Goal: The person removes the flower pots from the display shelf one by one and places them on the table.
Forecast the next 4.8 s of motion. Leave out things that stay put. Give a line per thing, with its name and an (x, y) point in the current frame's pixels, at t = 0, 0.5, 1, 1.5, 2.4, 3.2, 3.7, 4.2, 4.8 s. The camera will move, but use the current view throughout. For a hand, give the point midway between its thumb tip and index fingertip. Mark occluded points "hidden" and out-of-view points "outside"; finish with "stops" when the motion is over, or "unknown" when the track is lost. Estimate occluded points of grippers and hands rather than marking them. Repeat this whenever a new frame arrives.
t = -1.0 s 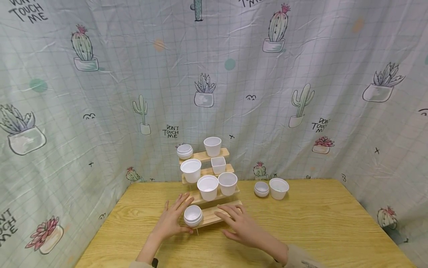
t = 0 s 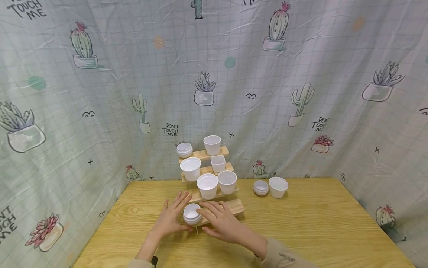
small round white flower pot: (192, 214) (192, 214) (192, 214) (192, 215) (192, 214) (196, 215) (198, 216) (203, 218) (211, 221)
right hand: (198, 221) (190, 220) (188, 219) (186, 220) (185, 219) (186, 221) (190, 222) (195, 224) (202, 227)

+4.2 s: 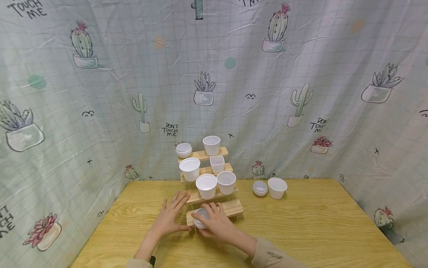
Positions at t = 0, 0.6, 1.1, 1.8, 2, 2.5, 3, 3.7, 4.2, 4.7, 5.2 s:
small round white flower pot: (202, 218) (210, 221) (220, 223) (235, 218) (240, 218) (250, 216) (262, 212) (277, 205) (286, 203) (294, 199) (298, 194)
right hand: (193, 224) (201, 228) (212, 230) (228, 224) (232, 223) (243, 221) (253, 215) (267, 206) (277, 205) (287, 200) (291, 195)

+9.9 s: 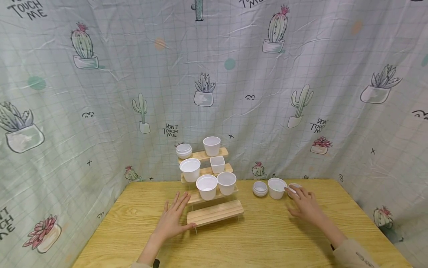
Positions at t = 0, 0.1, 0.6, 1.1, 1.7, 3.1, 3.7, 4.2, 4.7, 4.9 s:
right hand: (286, 199) (285, 200) (274, 199) (262, 200) (249, 197) (223, 185) (219, 183) stops

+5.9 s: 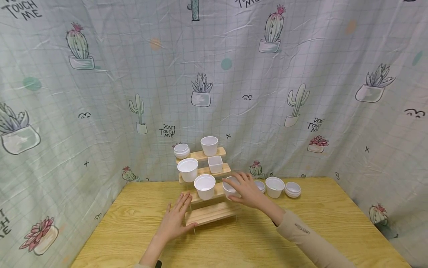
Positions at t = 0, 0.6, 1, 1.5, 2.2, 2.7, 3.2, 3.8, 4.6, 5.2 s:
tapered white flower pot: (231, 188) (244, 196) (253, 200) (260, 205) (267, 209) (265, 207) (262, 204) stops
right hand: (224, 189) (237, 198) (245, 203) (252, 206) (259, 210) (257, 207) (254, 203) stops

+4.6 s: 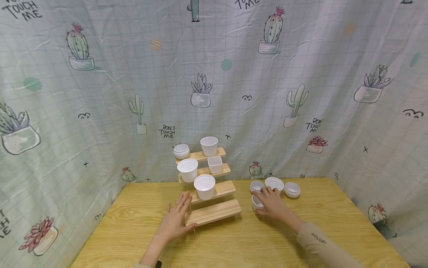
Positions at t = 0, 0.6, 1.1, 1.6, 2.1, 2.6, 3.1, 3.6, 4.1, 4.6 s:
right hand: (253, 202) (254, 203) (251, 202) (243, 201) (230, 200) (222, 198) (212, 196) (204, 195) (201, 193) (199, 190)

